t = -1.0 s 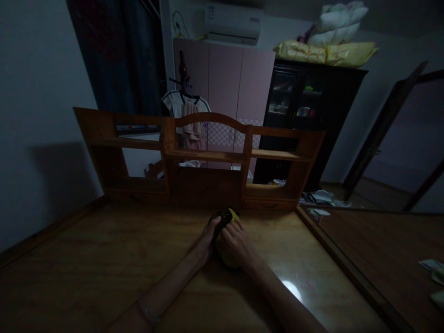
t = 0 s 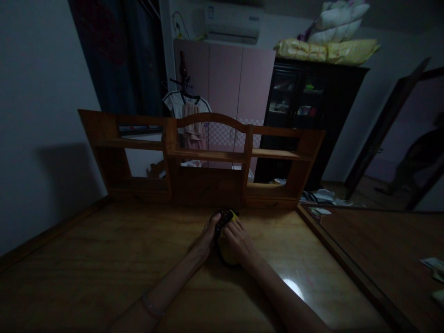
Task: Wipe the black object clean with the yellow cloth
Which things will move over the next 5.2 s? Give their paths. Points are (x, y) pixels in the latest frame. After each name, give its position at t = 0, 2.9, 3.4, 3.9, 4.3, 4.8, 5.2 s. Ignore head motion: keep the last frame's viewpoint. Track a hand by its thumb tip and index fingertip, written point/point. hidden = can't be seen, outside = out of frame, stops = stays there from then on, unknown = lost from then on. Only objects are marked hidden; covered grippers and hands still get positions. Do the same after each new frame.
right hand: (224, 236)/(220, 233) (226, 236)/(214, 223) (225, 236)/(215, 232) (228, 236)/(220, 230) stops

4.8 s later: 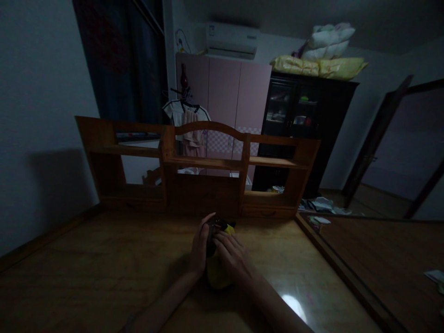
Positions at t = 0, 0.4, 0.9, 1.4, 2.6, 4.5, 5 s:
yellow cloth with dark trim: (219, 260) (220, 259) (220, 259) (221, 259) (227, 256) (223, 260) (223, 260)
left hand: (206, 225)/(213, 216) (215, 227)/(216, 219) (209, 226)/(217, 225) (205, 224)/(220, 222) (209, 224)/(217, 226) (207, 225)/(212, 224) (208, 225)/(213, 224)
right hand: (219, 250)/(211, 241) (221, 248)/(214, 242) (219, 255)/(212, 250) (222, 252)/(215, 249) (223, 253)/(213, 240) stops

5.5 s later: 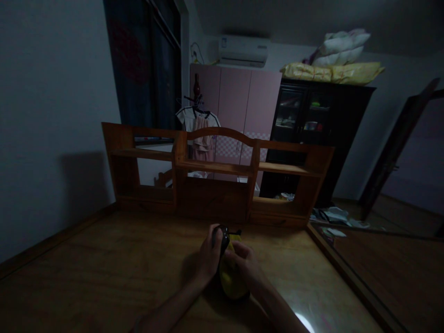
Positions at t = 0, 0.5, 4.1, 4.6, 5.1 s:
small glossy black object: (224, 239) (224, 239) hidden (211, 238) (210, 240)
right hand: (228, 253)/(225, 247) (226, 254)/(223, 249) (231, 313)/(223, 280) unknown

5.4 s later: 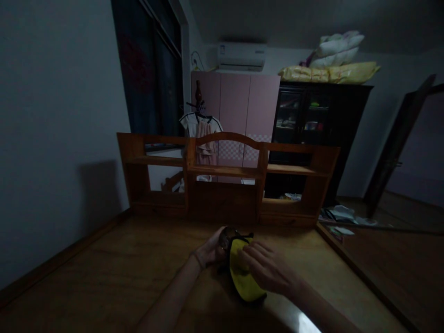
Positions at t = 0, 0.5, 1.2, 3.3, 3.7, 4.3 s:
yellow cloth with dark trim: (244, 271) (245, 269) (243, 268) (252, 263) stops
small glossy black object: (228, 240) (229, 240) (229, 242) hidden (234, 238) (237, 236)
right hand: (249, 262)/(238, 253) (241, 252)/(234, 245) (243, 254)/(233, 248) (249, 248)/(245, 231) (250, 247)/(246, 230) (252, 244)/(249, 228)

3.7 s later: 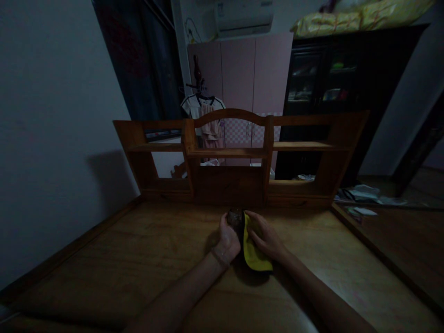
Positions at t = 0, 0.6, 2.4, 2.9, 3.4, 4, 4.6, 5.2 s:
small glossy black object: (235, 221) (238, 219) hidden hidden (242, 222) (244, 223) (242, 218) (253, 217)
right hand: (252, 230)/(248, 213) (254, 227)/(251, 211) (249, 237)/(238, 222) (252, 245)/(241, 228) (249, 238)/(239, 221) (252, 243)/(244, 241) (257, 236)/(250, 226) (264, 224)/(257, 216)

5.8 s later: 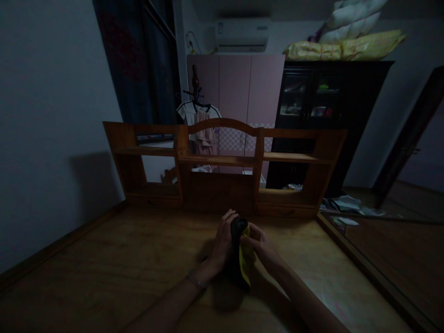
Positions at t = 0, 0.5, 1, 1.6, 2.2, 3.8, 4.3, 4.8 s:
yellow cloth with dark trim: (242, 256) (239, 259) (238, 261) (242, 255) (239, 258) (244, 255) (238, 242) (246, 259)
right hand: (243, 239)/(243, 230) (239, 242)/(238, 233) (238, 249)/(233, 236) (248, 231)/(243, 226) (237, 244)/(235, 233) (251, 241)/(246, 235) (258, 232)/(251, 224) (252, 242)/(240, 235)

